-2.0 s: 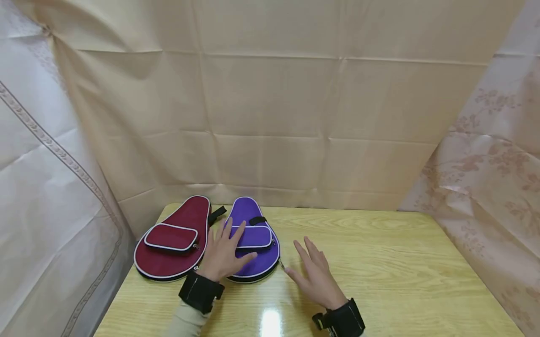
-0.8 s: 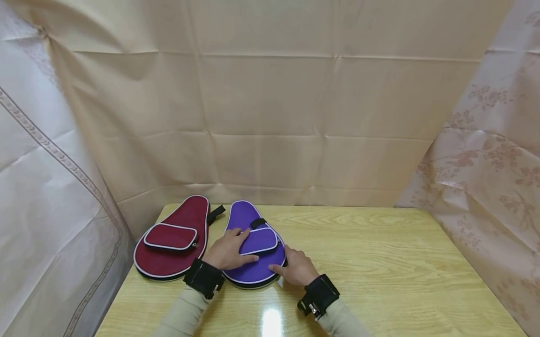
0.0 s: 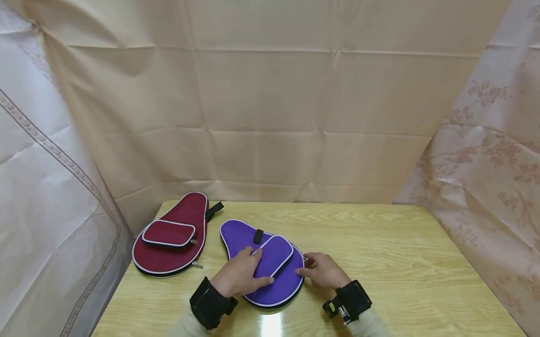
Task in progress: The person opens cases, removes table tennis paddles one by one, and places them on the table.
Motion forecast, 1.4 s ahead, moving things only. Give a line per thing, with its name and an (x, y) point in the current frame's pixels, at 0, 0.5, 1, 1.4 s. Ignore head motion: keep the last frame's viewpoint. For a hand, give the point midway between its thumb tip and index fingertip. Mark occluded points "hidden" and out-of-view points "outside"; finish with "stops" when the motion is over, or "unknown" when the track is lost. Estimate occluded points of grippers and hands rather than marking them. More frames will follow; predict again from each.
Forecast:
purple paddle case: (265, 263) (273, 280) stops
left hand: (268, 265) (279, 288) (277, 284) (294, 276)
right hand: (297, 267) (308, 269) (310, 262) (312, 262)

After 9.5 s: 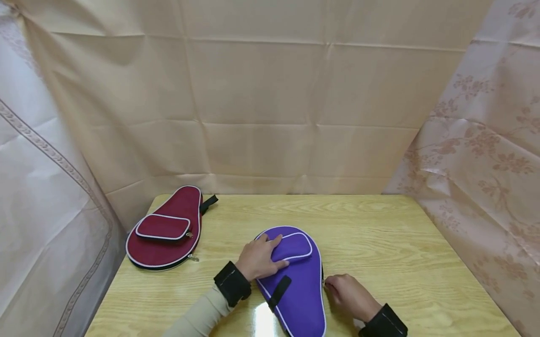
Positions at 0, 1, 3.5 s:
right hand: (327, 289) (339, 311) unknown

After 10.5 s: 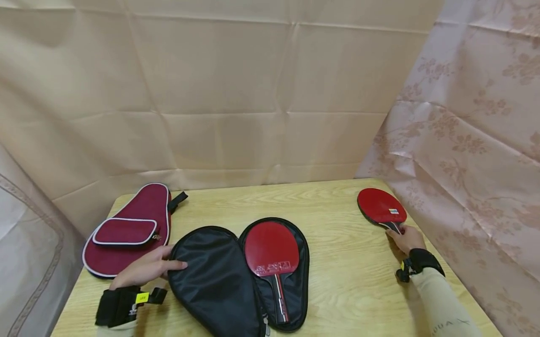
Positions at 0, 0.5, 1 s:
right hand: (393, 234) (393, 236) (372, 225)

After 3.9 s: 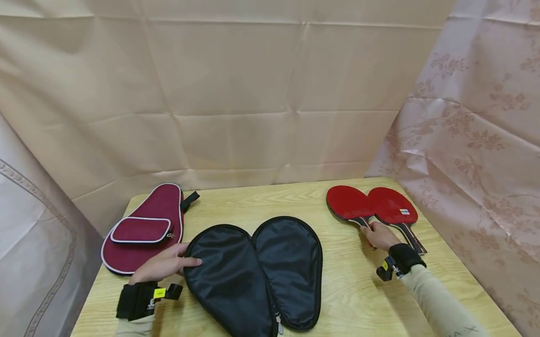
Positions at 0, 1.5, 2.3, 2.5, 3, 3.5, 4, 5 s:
purple paddle case: (256, 275) (256, 276) (257, 276) (260, 275) (274, 272) (285, 268) (289, 273) (288, 265)
left hand: (206, 254) (205, 254) (206, 251) (207, 243) (231, 242) (281, 229) (313, 241) (255, 241)
right hand: (365, 233) (324, 255) (320, 265) (321, 265) (320, 265) (319, 261) (318, 255) (317, 253)

